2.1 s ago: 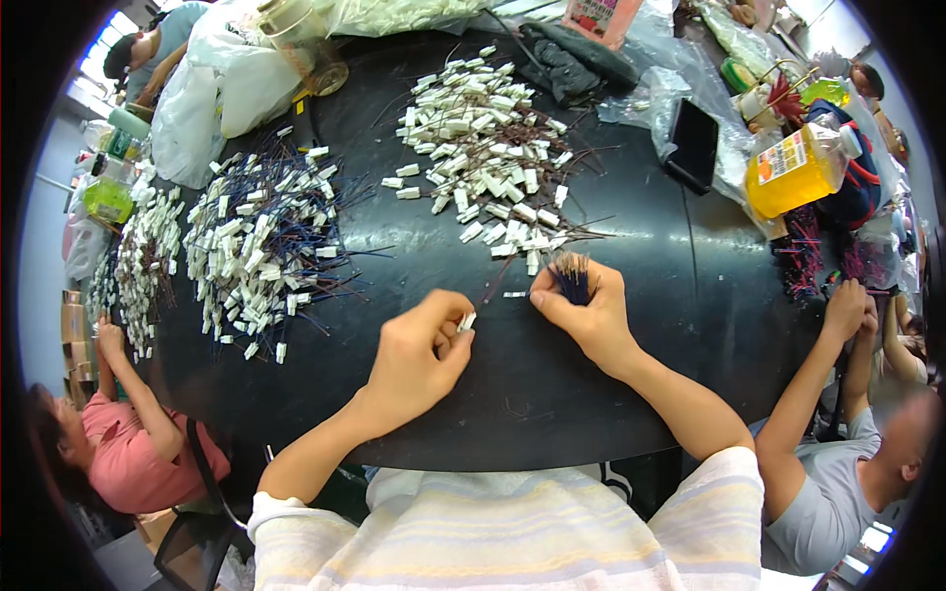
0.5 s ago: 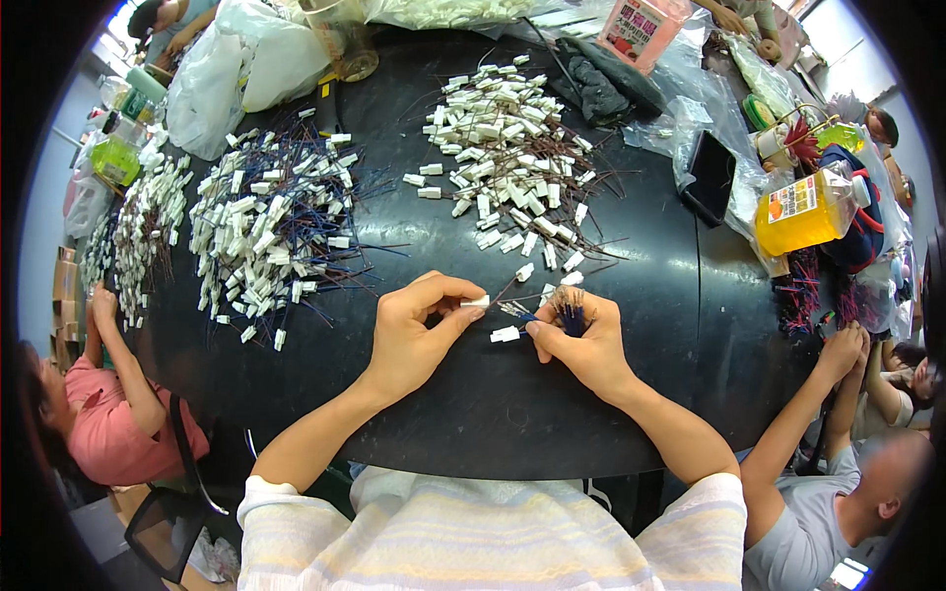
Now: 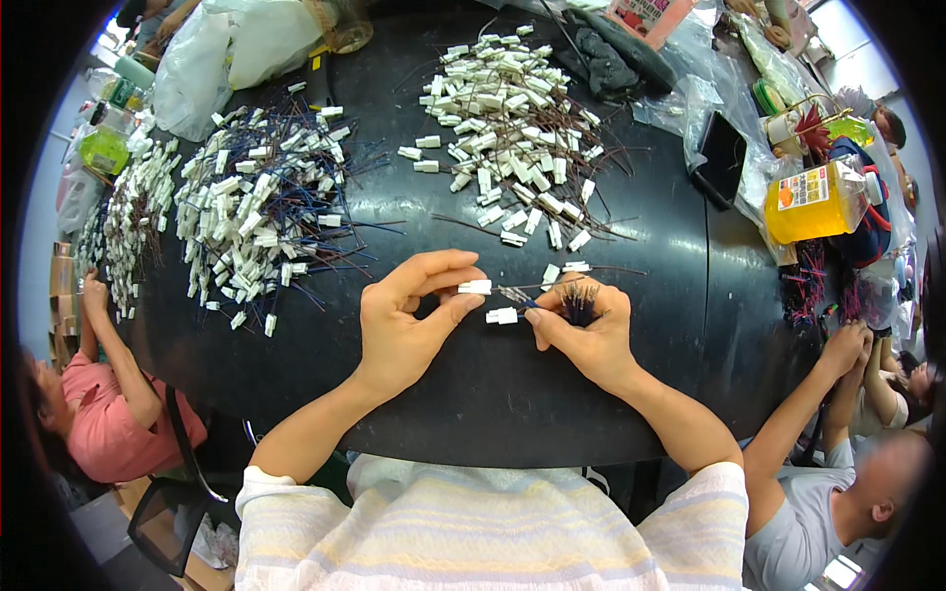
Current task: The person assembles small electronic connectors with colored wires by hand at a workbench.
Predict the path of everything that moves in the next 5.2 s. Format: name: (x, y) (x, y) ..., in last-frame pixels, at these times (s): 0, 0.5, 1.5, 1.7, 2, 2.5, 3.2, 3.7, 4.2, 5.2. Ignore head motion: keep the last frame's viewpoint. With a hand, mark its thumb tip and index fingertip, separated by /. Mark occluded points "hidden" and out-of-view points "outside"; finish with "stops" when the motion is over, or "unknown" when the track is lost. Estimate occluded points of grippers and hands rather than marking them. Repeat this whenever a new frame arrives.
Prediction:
bundle of blue wires: (573, 303) (572, 307) (580, 301) (579, 296) (572, 310) (562, 312) (565, 313) (557, 306) (612, 273) (576, 290)
white connector with brown wire: (501, 316) (504, 318) (512, 322) (510, 313) (504, 327) (497, 330) (503, 336) (493, 330) (218, 172) hidden
white connector with brown wire: (475, 287) (490, 297) (517, 304) (516, 299) (507, 313) (498, 313) (502, 316) (498, 314) (218, 170) hidden
white connector with brown wire: (513, 238) (513, 238) (513, 238) (514, 240) (477, 266) (488, 286) (494, 291) (487, 296) (217, 166) hidden
white connector with brown wire: (550, 276) (550, 276) (550, 276) (550, 276) (550, 276) (550, 276) (550, 276) (550, 276) (550, 276) (501, 294)
left hand: (472, 301)/(469, 261) (480, 298)/(490, 289) (499, 267)/(506, 252) (502, 244)/(507, 234) (473, 260)/(480, 247) (477, 275)/(482, 274) (485, 281)/(492, 281) (507, 298)/(501, 288) (248, 178)/(244, 157) (492, 300)/(498, 286)
right hand: (532, 316)/(540, 316) (531, 319)/(538, 313) (539, 312)/(545, 313) (546, 302)/(549, 310) (538, 312)/(545, 322) (528, 316)/(535, 323) (533, 319)/(541, 325) (525, 312)/(529, 316) (587, 268)/(568, 262) (539, 305)/(545, 295)

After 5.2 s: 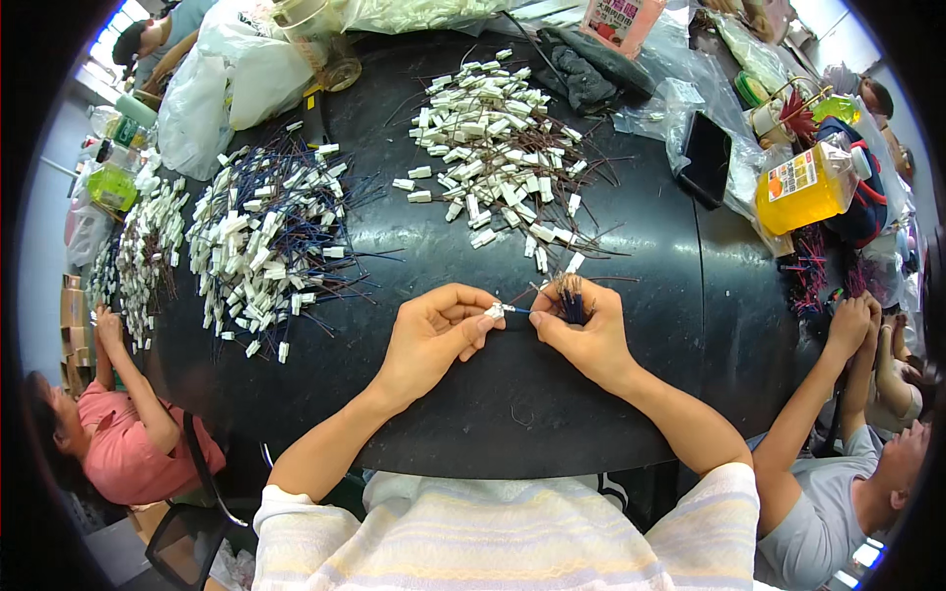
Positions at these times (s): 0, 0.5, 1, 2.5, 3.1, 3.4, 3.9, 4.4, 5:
bundle of blue wires: (571, 303) (564, 310) (556, 320) (574, 293) (562, 296) (563, 297) (560, 307) (613, 271) (594, 278)
white connector with brown wire: (495, 312) (511, 329) (485, 312) (515, 309) (507, 311) (510, 317) (508, 326) (366, 301) hidden
white connector with brown wire: (483, 238) (483, 238) (483, 238) (490, 242) (475, 290) (479, 303) (502, 318) (358, 294) hidden
white connector with brown wire: hidden hidden hidden hidden (538, 277) (538, 277) (538, 277) (538, 277) (504, 281)
left hand: (490, 317)/(495, 304) (507, 338)/(511, 325) (480, 320)/(488, 305) (481, 253)/(481, 239) (463, 300)/(463, 292) (466, 312)/(465, 301) (483, 327)/(486, 317) (373, 300)/(373, 275) (500, 287)/(493, 271)
right hand: (535, 319)/(541, 310) (524, 320)/(526, 315) (533, 327)/(536, 323) (538, 304)/(541, 304) (528, 310)/(533, 310) (529, 316)/(533, 314) (530, 323)/(528, 320) (573, 274)/(563, 277) (560, 274)/(556, 271)

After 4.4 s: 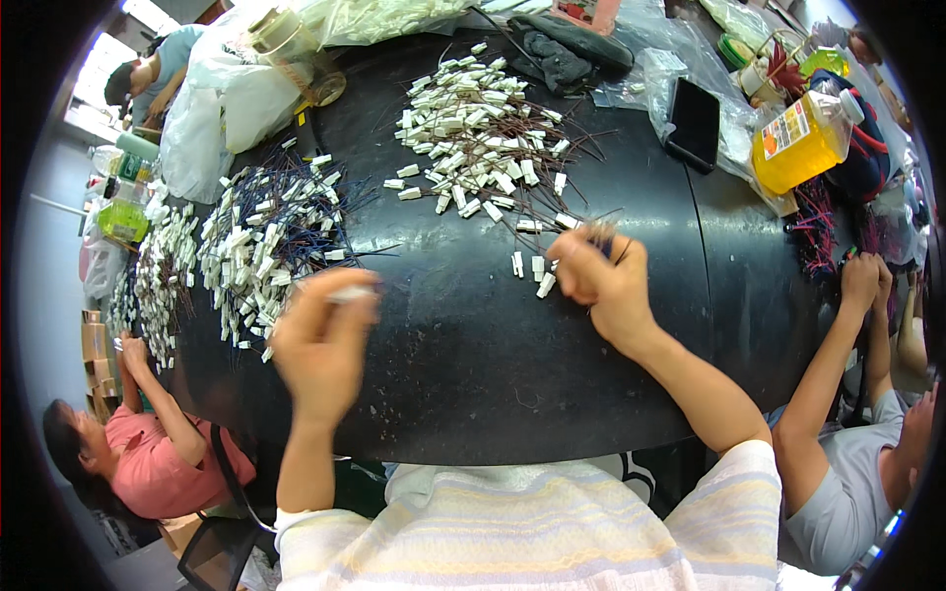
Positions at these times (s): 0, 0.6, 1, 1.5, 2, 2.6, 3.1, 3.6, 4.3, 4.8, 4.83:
bundle of blue wires: (600, 245) (583, 254) (548, 286) (546, 295) (557, 278) (542, 288) (542, 289) (542, 286) (576, 267) (562, 260) (561, 260)
white connector with brown wire: (517, 264) (487, 266) (466, 305) (486, 314) (490, 295) (488, 299) (489, 302) (491, 301) hidden hidden hidden
white connector with brown wire: hidden hidden (491, 216) (491, 216) (496, 223) (480, 288) (480, 286) (491, 295) hidden hidden hidden
left hand: (366, 298)/(363, 274) (493, 274)/(484, 260) (474, 318)/(472, 299) (488, 329)/(491, 311) (480, 229)/(491, 215) (469, 294)/(471, 281) (472, 296)/(473, 283) (486, 306)/(487, 292) (396, 278)/(392, 266) (464, 218)/(462, 201) (465, 219)/(462, 202)
right hand: (559, 253)/(551, 257) (548, 255)/(543, 252) (517, 304)/(523, 295) (523, 314)/(526, 304) (527, 291)/(529, 293) (516, 299)/(521, 296) (520, 303)/(528, 299) (520, 302)/(526, 294) (543, 272)/(534, 278) (543, 267)/(541, 265) (542, 268)/(541, 266)

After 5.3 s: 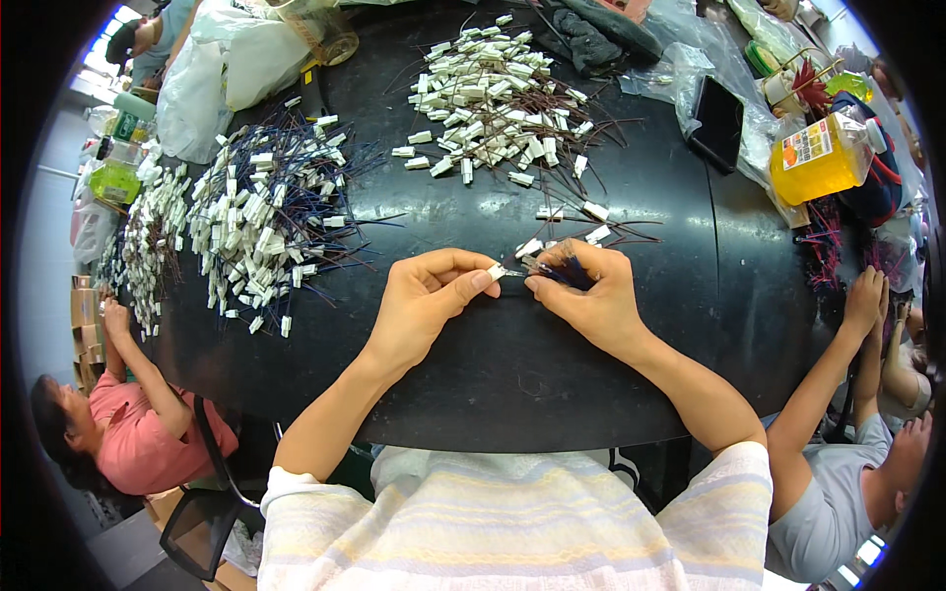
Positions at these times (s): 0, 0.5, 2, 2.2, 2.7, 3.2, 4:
bundle of blue wires: (565, 270) (571, 274) (572, 272) (571, 277) (563, 274) (630, 208) (564, 278)
white connector with brown wire: (495, 272) (502, 283) (517, 278) (519, 285) (501, 278) hidden hidden
white connector with brown wire: (528, 248) (528, 248) (503, 267) (505, 271) (504, 271) hidden hidden
white connector with brown wire: hidden hidden hidden hidden hidden (550, 249) (492, 278)
left hand: (487, 276)/(496, 267) (496, 285)/(501, 275) (491, 274)/(494, 259) (491, 279)/(497, 265) (511, 284)/(514, 266) (328, 178)/(336, 134) (488, 284)/(492, 266)
right hand: (534, 285)/(542, 272) (542, 286)/(551, 277) (548, 281)/(554, 277) (547, 285)/(551, 278) (533, 284)/(530, 272) (618, 209)/(606, 199) (540, 292)/(550, 281)

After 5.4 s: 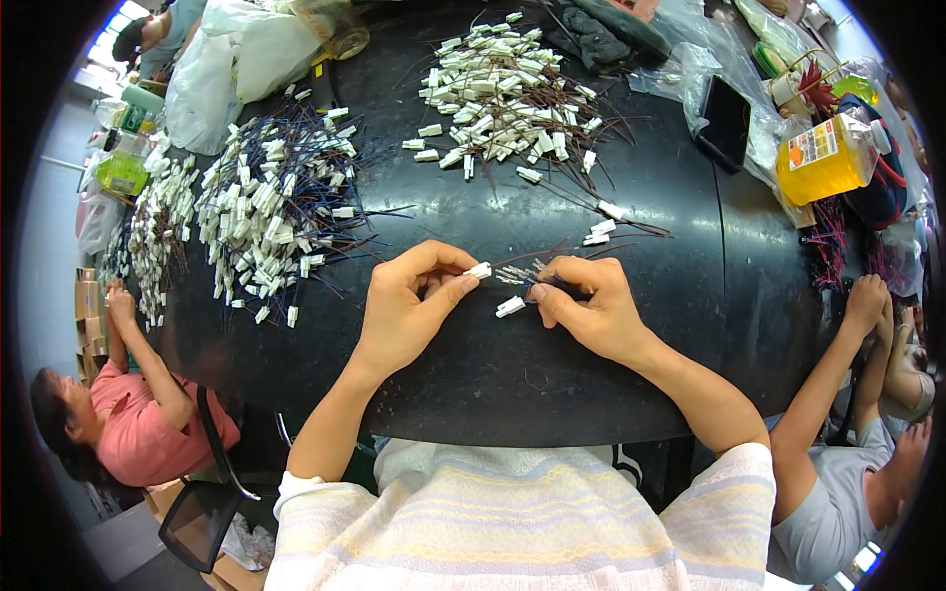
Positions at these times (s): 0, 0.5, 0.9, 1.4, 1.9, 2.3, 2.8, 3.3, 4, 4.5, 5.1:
bundle of blue wires: (562, 284) (561, 291) (560, 290) (562, 285) (569, 278) (566, 277) (561, 285) (555, 281) (635, 204) (579, 270) (570, 275)
white connector with brown wire: (510, 306) (511, 314) (511, 312) (512, 300) (519, 289) (517, 287) (515, 301) (503, 291) hidden hidden hidden
white connector with brown wire: (477, 272) (483, 276) (487, 280) (488, 282) (488, 276) (491, 282) (510, 293) (503, 288) hidden hidden hidden
white connector with brown wire: hidden hidden hidden hidden hidden hidden hidden hidden (568, 268) (506, 276) (516, 280)
left hand: (469, 283)/(469, 269) (470, 286)/(471, 274) (474, 290)/(476, 277) (480, 293)/(481, 277) (481, 287)/(483, 271) (484, 291)/(487, 275) (497, 302)/(501, 288) (509, 298)/(511, 287) (559, 283)/(562, 258) (497, 271)/(512, 272) (514, 252)/(523, 245)
right hand: (537, 293)/(541, 300) (537, 298)/(543, 299) (538, 298)/(545, 299) (540, 295)/(545, 291) (542, 293)/(550, 287) (543, 293)/(550, 281) (537, 302)/(548, 290) (535, 295)/(540, 291) (610, 213)/(615, 214) (558, 284)/(564, 281) (551, 285)/(554, 281)

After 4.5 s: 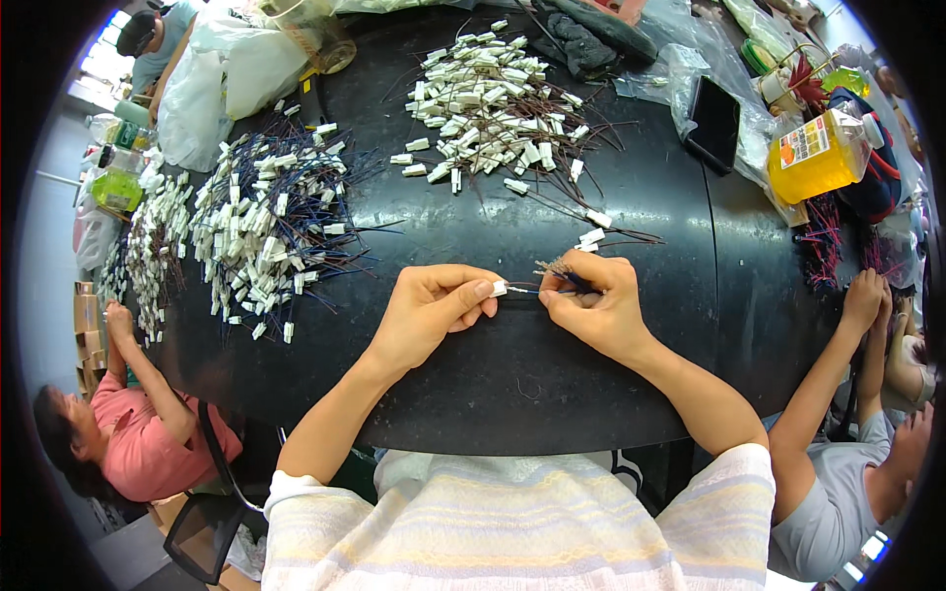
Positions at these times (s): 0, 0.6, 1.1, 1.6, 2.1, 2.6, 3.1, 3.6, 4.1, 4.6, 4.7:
bundle of blue wires: (569, 281) (561, 286) (577, 263) (574, 272) (570, 273) (561, 291) (583, 262) (572, 273) stops
white connector with brown wire: (497, 288) (507, 292) (515, 263) (516, 273) (520, 282) (510, 309) (517, 288) (512, 289) (508, 304) (514, 314) (515, 316)
white connector with brown wire: hidden hidden (511, 239) (503, 262) (516, 266) (505, 289) (518, 263) (516, 271) (508, 301) (511, 309) (513, 311)
white connector with brown wire: (599, 217) (599, 217) (599, 217) (599, 217) (599, 217) (599, 217) (505, 245) (503, 264) (517, 283) (520, 289) (524, 288)
left hand: (488, 284)/(503, 284) (504, 265)/(513, 257) (505, 246)/(506, 237) (494, 269)/(504, 257) (512, 285)/(521, 273) (569, 207)/(585, 189) (493, 254)/(503, 238) (493, 273)/(505, 258) (500, 286)/(506, 277) (506, 291)/(512, 283) (509, 292)/(514, 285)
right hand: (548, 294)/(555, 292) (542, 296)/(545, 292) (551, 270)/(555, 272) (543, 284)/(551, 287) (539, 283)/(543, 277) (543, 296)/(546, 287) (554, 269)/(556, 259) (543, 277)/(550, 269) (541, 287)/(548, 284) stops

